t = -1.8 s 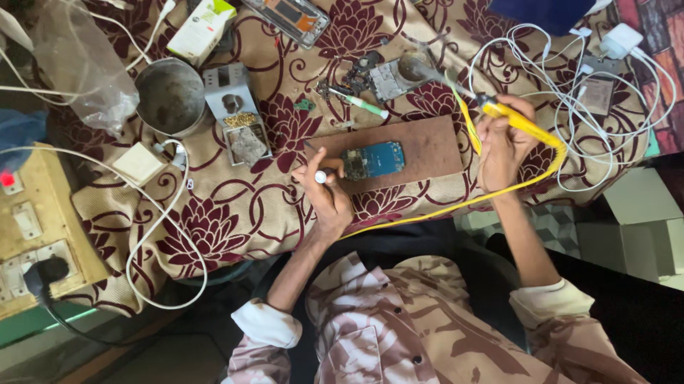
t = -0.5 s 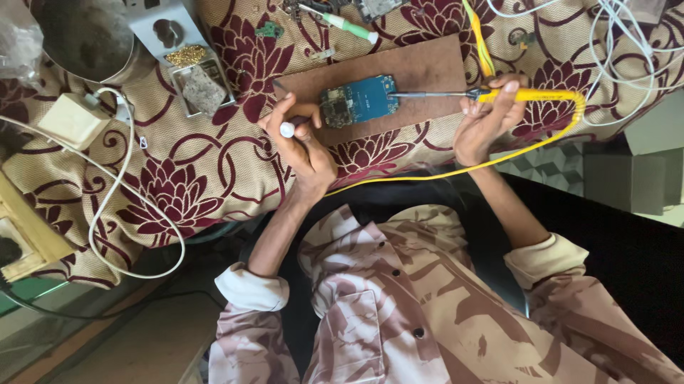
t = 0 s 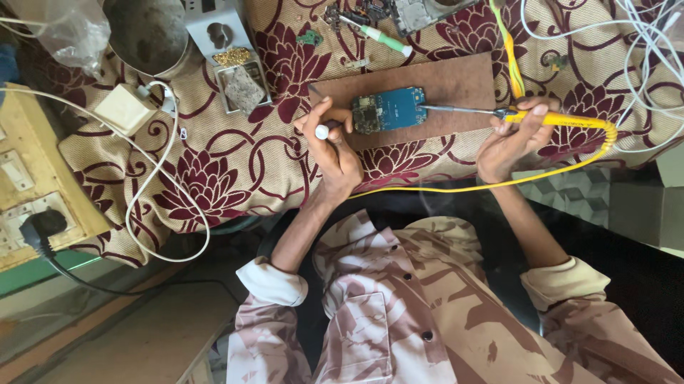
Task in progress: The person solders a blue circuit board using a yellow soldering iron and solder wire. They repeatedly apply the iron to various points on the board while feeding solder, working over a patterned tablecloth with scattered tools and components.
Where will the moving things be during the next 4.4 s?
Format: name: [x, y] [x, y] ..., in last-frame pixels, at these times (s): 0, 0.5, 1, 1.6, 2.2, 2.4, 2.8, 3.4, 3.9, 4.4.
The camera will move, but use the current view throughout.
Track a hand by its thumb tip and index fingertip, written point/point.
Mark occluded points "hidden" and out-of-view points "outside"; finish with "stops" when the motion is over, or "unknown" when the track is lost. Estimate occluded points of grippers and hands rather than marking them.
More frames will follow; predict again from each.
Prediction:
yellow soldering iron: [524, 117] [523, 120] [528, 121] [511, 104] [498, 102] [488, 128] [504, 101] [502, 110] [491, 95] [535, 105]
right hand: [545, 108]/[532, 110] [543, 112]/[528, 115] [546, 116]/[535, 115] [509, 91]/[510, 95] [482, 75]/[484, 106] [485, 95]/[490, 129] [517, 75]/[514, 104] [502, 82]/[506, 111] [485, 70]/[483, 99] [565, 99]/[543, 91]

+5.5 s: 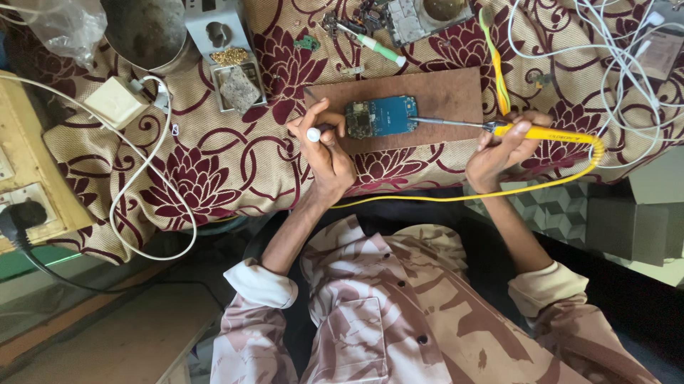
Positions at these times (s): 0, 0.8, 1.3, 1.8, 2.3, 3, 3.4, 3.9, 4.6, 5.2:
yellow soldering iron: [511, 131] [509, 129] [510, 127] [515, 128] [493, 120] [481, 102] [487, 102] [514, 125] [503, 124] [506, 122]
right hand: [530, 124]/[519, 117] [525, 120]/[516, 114] [526, 116]/[520, 111] [529, 120]/[522, 118] [489, 104]/[493, 113] [464, 85]/[473, 114] [474, 89]/[479, 103] [541, 114]/[552, 96] [521, 112]/[524, 98] [525, 113]/[526, 98]

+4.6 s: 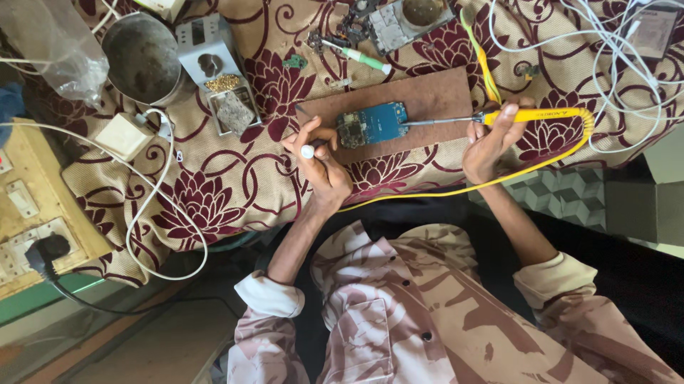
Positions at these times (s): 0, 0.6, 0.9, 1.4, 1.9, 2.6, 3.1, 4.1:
yellow soldering iron: [500, 117] [503, 116] [505, 116] [503, 123] [490, 122] [504, 133] [492, 159] [481, 169]
left hand: [320, 145]/[316, 116] [322, 145]/[321, 115] [322, 145]/[320, 115] [323, 144]/[320, 116] [325, 144]/[321, 117] [329, 143]/[328, 119] [325, 141]/[325, 119] [333, 140]/[330, 116]
right hand: [518, 104]/[520, 90] [521, 105]/[522, 90] [523, 107]/[524, 91] [514, 110]/[510, 108] [486, 111]/[493, 111] [515, 128]/[519, 123] [494, 158]/[498, 150] [477, 165]/[489, 157]

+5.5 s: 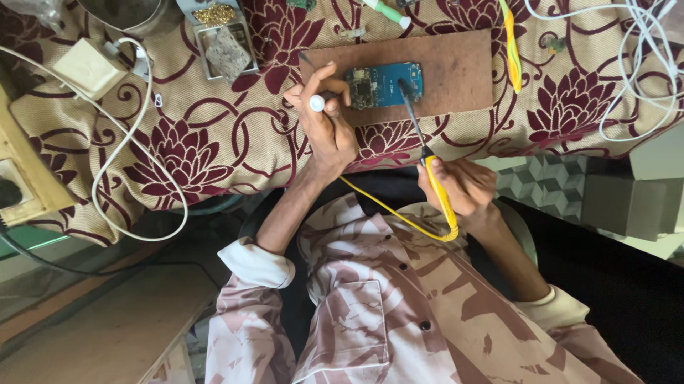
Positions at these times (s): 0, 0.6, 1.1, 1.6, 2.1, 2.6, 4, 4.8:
yellow soldering iron: [433, 169] [440, 163] [494, 144] [516, 116] [514, 103] [517, 101] [517, 100] [511, 93]
small white-capped screwdriver: [317, 102] [325, 102] [324, 103] [324, 104] [331, 102] stops
left hand: [331, 94]/[328, 66] [338, 96]/[336, 64] [339, 98]/[337, 65] [337, 98]/[337, 66] [344, 98]/[346, 64] stops
right hand: [425, 164]/[434, 152] [429, 159]/[438, 153] [488, 138]/[502, 127] [519, 109]/[520, 106] [518, 92]/[517, 98] [523, 85]/[523, 96] [525, 85]/[525, 95] [514, 79]/[515, 88]

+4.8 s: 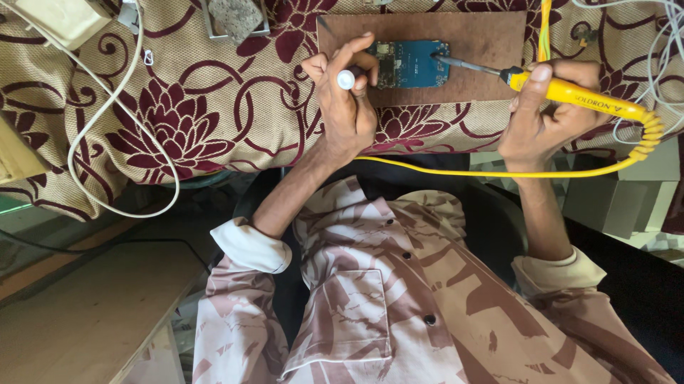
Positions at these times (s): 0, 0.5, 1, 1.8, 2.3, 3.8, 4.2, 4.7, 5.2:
yellow soldering iron: [533, 85] [534, 95] [530, 90] [553, 64] [546, 58] [474, 149] [447, 149] [444, 147] [466, 160]
right hand: [540, 70]/[537, 80] [545, 81]/[546, 87] [540, 74]/[544, 79] [591, 53]/[567, 61] [574, 39]/[553, 66] [468, 154]/[480, 140] [432, 155]/[452, 144] [436, 148]/[451, 143] [466, 150]/[475, 149]

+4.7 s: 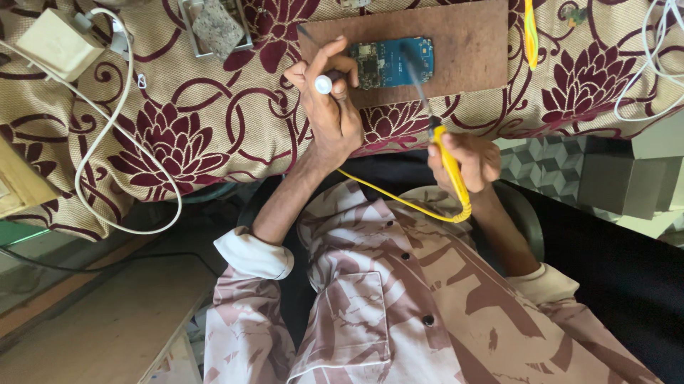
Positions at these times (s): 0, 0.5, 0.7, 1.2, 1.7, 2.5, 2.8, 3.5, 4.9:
yellow soldering iron: [441, 142] [465, 153] [463, 149] [517, 130] outside outside [558, 38] [511, 69] [522, 70]
right hand: [433, 143]/[448, 137] [464, 143]/[474, 141] [459, 145]/[472, 142] [513, 133]/[531, 126] outside outside [599, 32]/[570, 25] [531, 63]/[518, 61] [555, 60]/[533, 60]

